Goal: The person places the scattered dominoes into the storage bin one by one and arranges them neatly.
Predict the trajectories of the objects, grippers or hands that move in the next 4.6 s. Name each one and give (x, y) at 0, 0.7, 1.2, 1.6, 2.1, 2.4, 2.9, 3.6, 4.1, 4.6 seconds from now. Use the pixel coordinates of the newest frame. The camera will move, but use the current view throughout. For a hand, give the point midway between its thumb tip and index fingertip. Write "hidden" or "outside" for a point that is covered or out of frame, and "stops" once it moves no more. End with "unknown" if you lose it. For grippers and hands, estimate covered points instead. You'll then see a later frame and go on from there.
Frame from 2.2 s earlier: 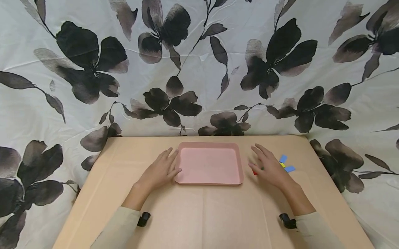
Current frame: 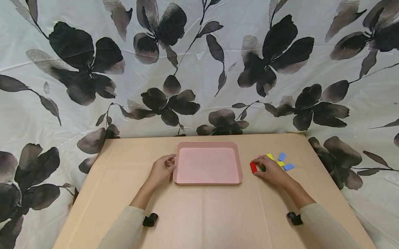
red domino: (253, 167) (247, 158) (233, 148) (217, 147) (204, 149) (197, 148) (192, 149) (185, 151) (186, 147) (187, 144)
left hand: (174, 162) (175, 159) (175, 155) (174, 155) (175, 156) (174, 156) (173, 157) (173, 157) (175, 153) (177, 150)
right hand: (252, 169) (247, 160) (232, 151) (216, 149) (202, 151) (196, 151) (190, 152) (183, 154) (184, 151) (186, 148)

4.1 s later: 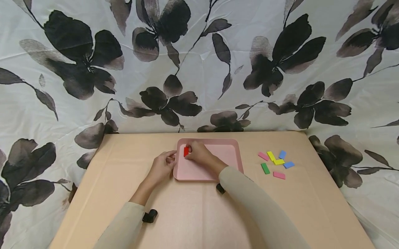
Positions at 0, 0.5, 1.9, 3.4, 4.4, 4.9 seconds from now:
green domino: (265, 168) (265, 168) (265, 168) (268, 176) (259, 167) (249, 159)
right hand: (184, 155) (186, 152) (239, 147) (267, 174) (258, 165) (246, 156)

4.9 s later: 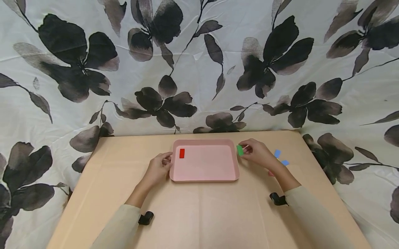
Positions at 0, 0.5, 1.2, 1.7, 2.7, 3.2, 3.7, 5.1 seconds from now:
green domino: (240, 150) (220, 146) (198, 151) (188, 158) (187, 152) (188, 150) (187, 151) (186, 155)
right hand: (240, 152) (219, 147) (197, 153) (186, 160) (185, 156) stops

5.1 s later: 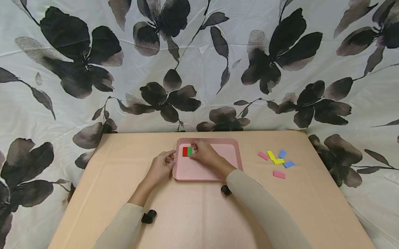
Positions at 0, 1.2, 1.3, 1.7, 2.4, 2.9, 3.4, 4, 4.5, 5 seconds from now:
pink domino: (279, 174) (279, 174) (279, 174) (279, 174) (284, 174) (277, 173) (276, 174) (268, 170) (255, 160) (239, 150)
right hand: (188, 153) (240, 147) (245, 149) (267, 162) (277, 175) (270, 174) (271, 176) (263, 174) (254, 165) (236, 158)

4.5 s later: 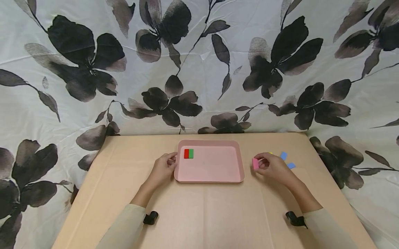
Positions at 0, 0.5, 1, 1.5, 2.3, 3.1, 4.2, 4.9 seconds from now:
pink domino: (256, 164) (238, 157) (223, 154) (211, 153) (200, 152) stops
right hand: (255, 166) (237, 160) (222, 155) (209, 154) (197, 154) stops

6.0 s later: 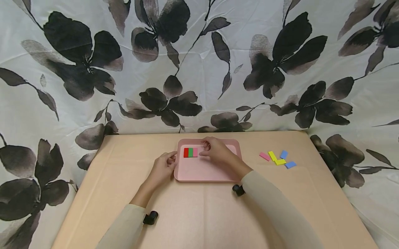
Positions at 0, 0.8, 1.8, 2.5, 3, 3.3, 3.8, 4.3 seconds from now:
pink domino: (264, 156) hidden (266, 162) (264, 163) (262, 163) (263, 164) (258, 160) (246, 151)
right hand: (199, 149) (235, 148) (264, 162) (264, 165) (263, 165) (262, 165) (258, 161) (245, 153)

